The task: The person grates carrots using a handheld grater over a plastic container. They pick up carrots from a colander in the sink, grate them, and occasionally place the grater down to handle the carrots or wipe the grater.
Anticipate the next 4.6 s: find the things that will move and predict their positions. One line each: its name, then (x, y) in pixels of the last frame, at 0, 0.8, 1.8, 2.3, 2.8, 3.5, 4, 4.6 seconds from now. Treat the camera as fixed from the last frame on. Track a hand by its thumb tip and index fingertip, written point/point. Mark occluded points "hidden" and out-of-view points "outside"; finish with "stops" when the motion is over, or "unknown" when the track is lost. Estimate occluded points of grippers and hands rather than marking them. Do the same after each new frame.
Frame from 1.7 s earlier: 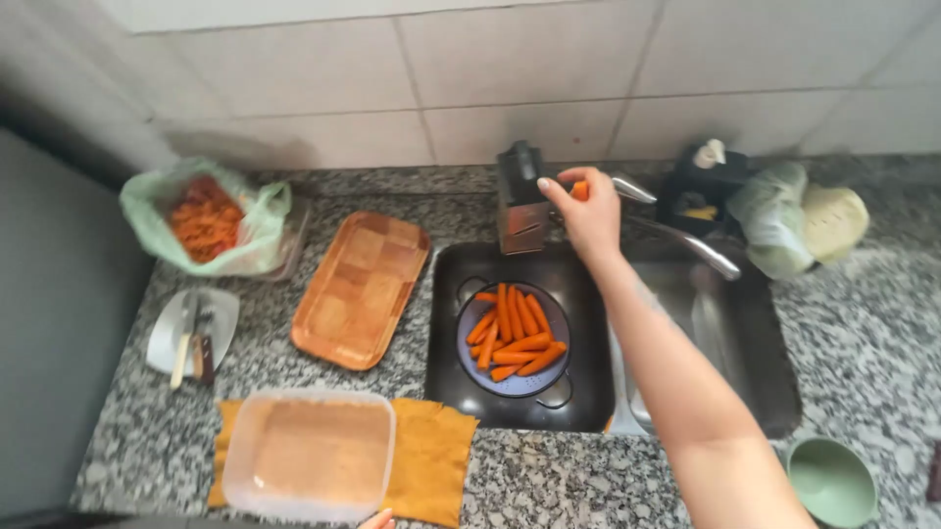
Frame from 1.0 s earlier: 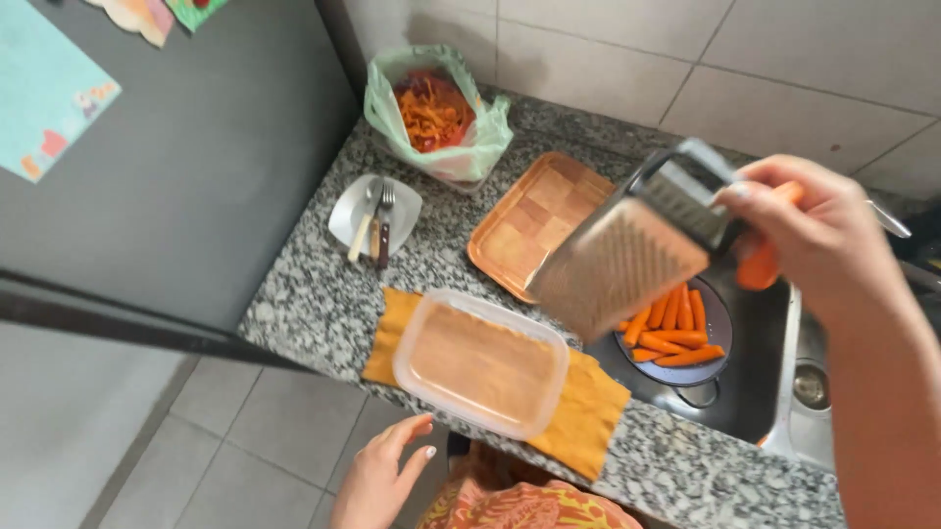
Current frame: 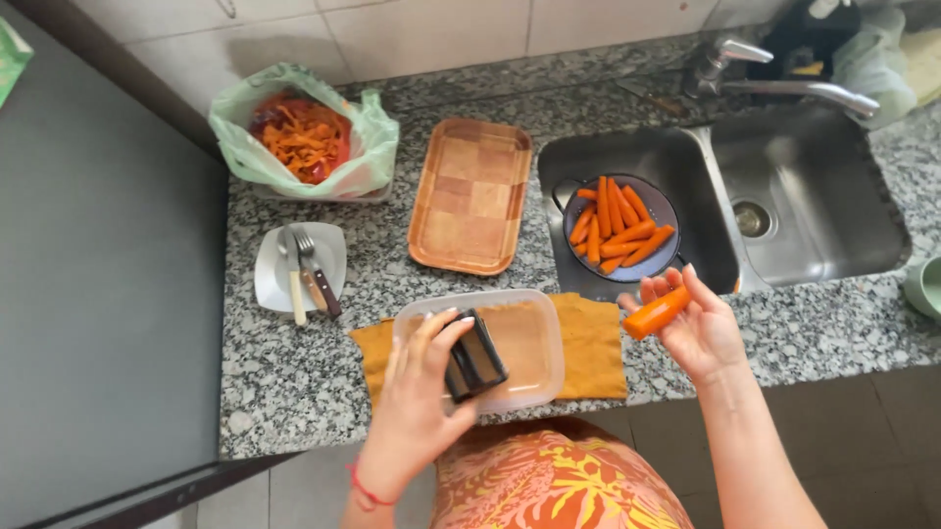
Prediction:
metal box grater with black handle: (470, 357) (458, 359) (487, 322) (479, 318) (481, 317) (485, 310) stops
single peeled carrot: (657, 312) (603, 303) (528, 310) (507, 317) (503, 317) (505, 317) (500, 319) (496, 321)
orange cloth: (493, 357) (500, 354) (492, 336) stops
left hand: (468, 405)/(470, 324) (390, 354)/(376, 339) (483, 315)/(484, 313) (473, 316)/(471, 318) (474, 314)/(472, 319) (479, 305)/(475, 313) stops
right hand: (690, 268)/(678, 277) (590, 320)/(613, 318) (527, 298)/(536, 312) (508, 304)/(523, 315) (509, 298)/(524, 311) (510, 301)/(525, 309) (503, 293)/(507, 297) (504, 298)/(508, 307)

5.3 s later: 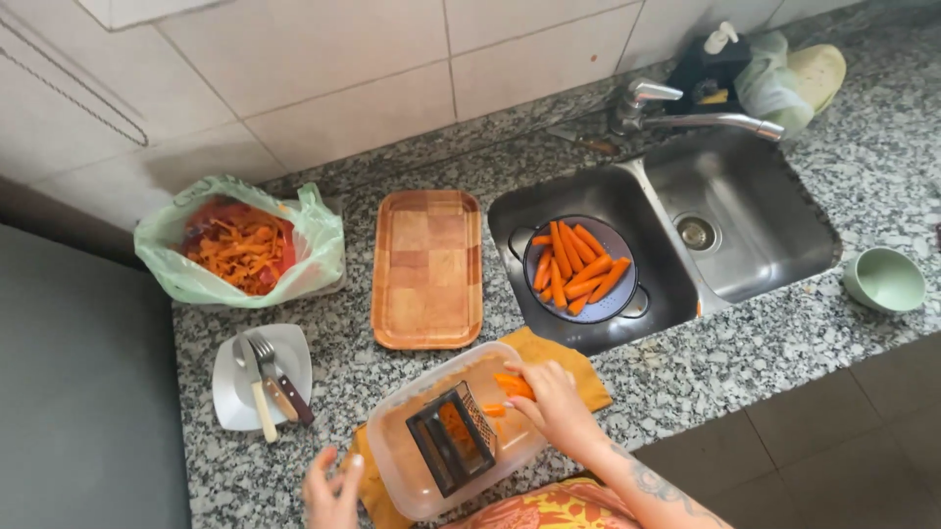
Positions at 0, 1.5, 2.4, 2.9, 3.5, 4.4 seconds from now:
metal box grater with black handle: (454, 438) (454, 438) (454, 438) (454, 438) (454, 438) (508, 401)
single peeled carrot: (515, 386) (589, 401) (633, 417) (606, 392) (583, 393) (594, 377)
clear plastic container: (456, 431) (456, 431) (456, 431) (456, 431) (475, 423) (499, 397)
orange cloth: (478, 422) (494, 424) (497, 408) (486, 426) (478, 424) (425, 457)
left hand: (356, 452)/(332, 450) (375, 436)/(373, 425) (369, 360)/(349, 359) (386, 424)/(384, 421) (375, 429)/(368, 437) (328, 488)/(294, 471)
right hand: (507, 402)/(506, 367) (562, 402)/(576, 409) (609, 409)/(622, 422) (588, 398)/(597, 400) (549, 399)/(570, 398) (577, 386)/(587, 389)

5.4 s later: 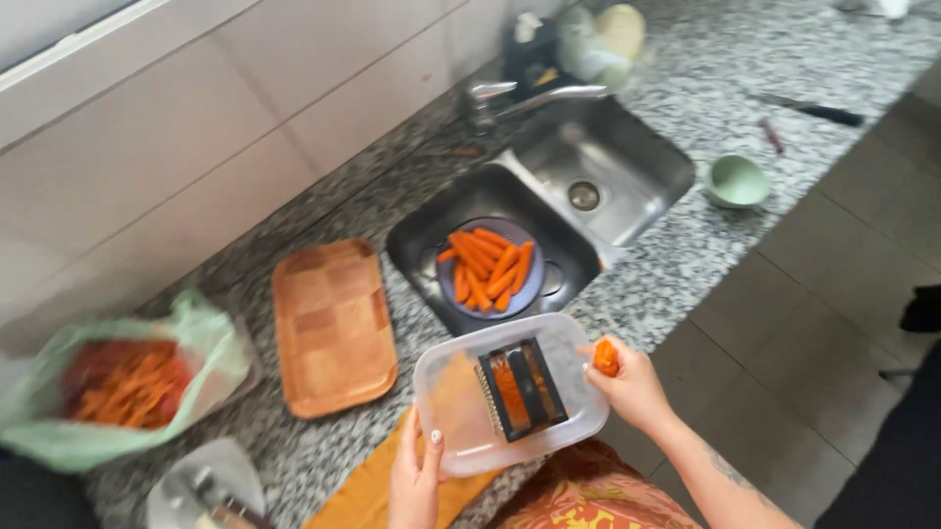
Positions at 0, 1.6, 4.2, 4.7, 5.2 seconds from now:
metal box grater with black handle: (519, 389) (741, 139) (804, 95) stops
single peeled carrot: (606, 357) (871, 32) hidden (868, 73) hidden
clear plastic container: (510, 394) (722, 154) (771, 125) stops
pale green cup: (737, 182) (824, 52) (817, 39) stops
black-handled knife: (812, 109) (812, 109) hidden (836, 33) (836, 33)
left hand: (436, 433)/(414, 403) (693, 182)/(669, 175) (709, 216)/(691, 218) (811, 122)/(765, 127) (675, 197)/(650, 207)
right hand: (588, 371)/(602, 371) (862, 41)/(866, 40) unknown

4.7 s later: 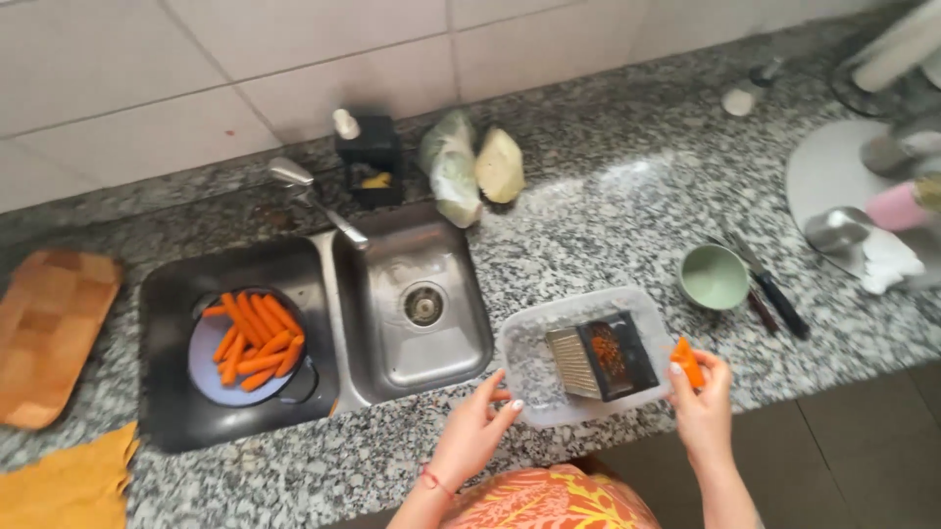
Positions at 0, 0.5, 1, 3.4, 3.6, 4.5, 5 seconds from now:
single peeled carrot: (687, 363) hidden hidden (443, 274) (451, 244) (309, 256) (209, 312)
blue colander of carrots: (247, 347) (247, 347) (251, 347) (367, 333) (379, 318) (410, 310) (407, 304)
chrome faucet spout: (341, 223) (341, 223) (341, 223) (341, 223) (341, 223) (315, 224) (229, 235)
left hand: (517, 404)/(503, 369) (373, 390)/(362, 381) (249, 397)/(250, 393) (328, 389)/(325, 389) (342, 362)/(343, 346) (383, 336)/(379, 333) unknown
right hand: (679, 366)/(693, 357) (761, 304)/(783, 292) unknown

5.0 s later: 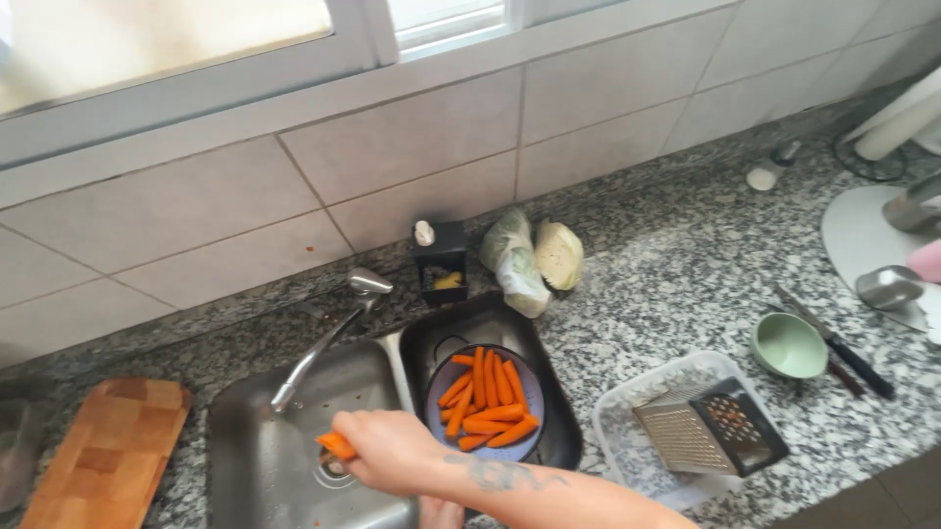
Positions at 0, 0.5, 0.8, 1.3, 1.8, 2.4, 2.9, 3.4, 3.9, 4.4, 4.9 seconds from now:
metal box grater with black handle: (710, 429) (710, 429) (710, 429) (710, 429) (710, 429) (710, 429) (710, 429) (680, 387) (700, 388) stops
single peeled carrot: (337, 445) (881, 342) outside (932, 340) (900, 427) (811, 414) (819, 352) (765, 372) (743, 372) (705, 366) (705, 357)
clear plastic container: (684, 431) (684, 431) (684, 431) (684, 431) (684, 431) (684, 434) (672, 385) stops
pale cabbage wedge: (559, 256) (559, 256) (564, 242) (595, 256) (730, 228) (740, 211) stops
green vegetable in plastic bag: (513, 263) (513, 263) (515, 245) (554, 231) (721, 181) (725, 175) stops
right hand: (337, 462)/(353, 443) (835, 347)/(854, 339) (927, 363)/outside (902, 339)/(911, 342) (873, 415)/(886, 413) (788, 410)/(787, 414) (819, 358)/(805, 339) (774, 368)/(748, 359) (749, 351)/(765, 369) (711, 355)/(729, 369) (710, 351)/(724, 365)

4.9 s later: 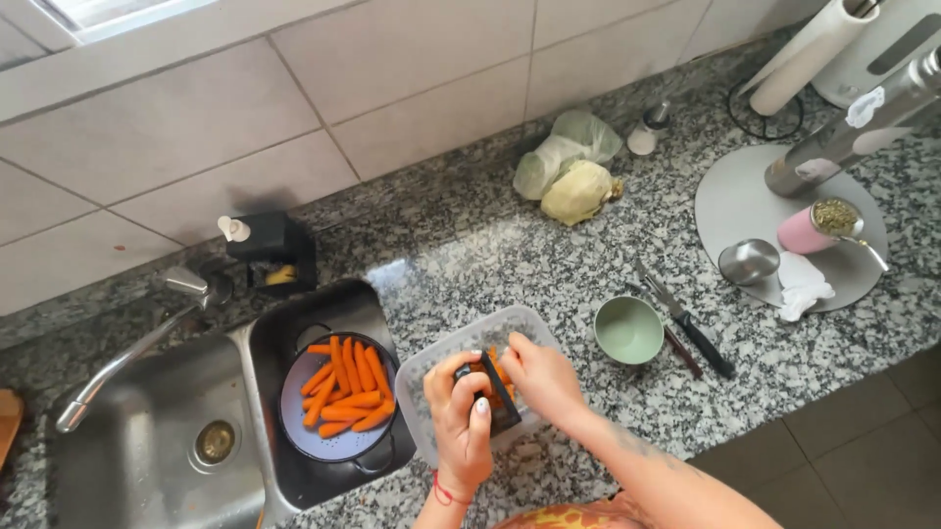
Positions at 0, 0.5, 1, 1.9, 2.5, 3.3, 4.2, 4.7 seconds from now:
left hand: (481, 397)/(492, 396) (479, 395)/(480, 363) stops
right hand: (507, 357)/(520, 372) (505, 361)/(517, 375) (510, 354)/(514, 365) (508, 352)/(510, 359) (505, 353)/(507, 362) (501, 351)/(504, 360) (501, 360)/(506, 369) (506, 373)/(514, 377)

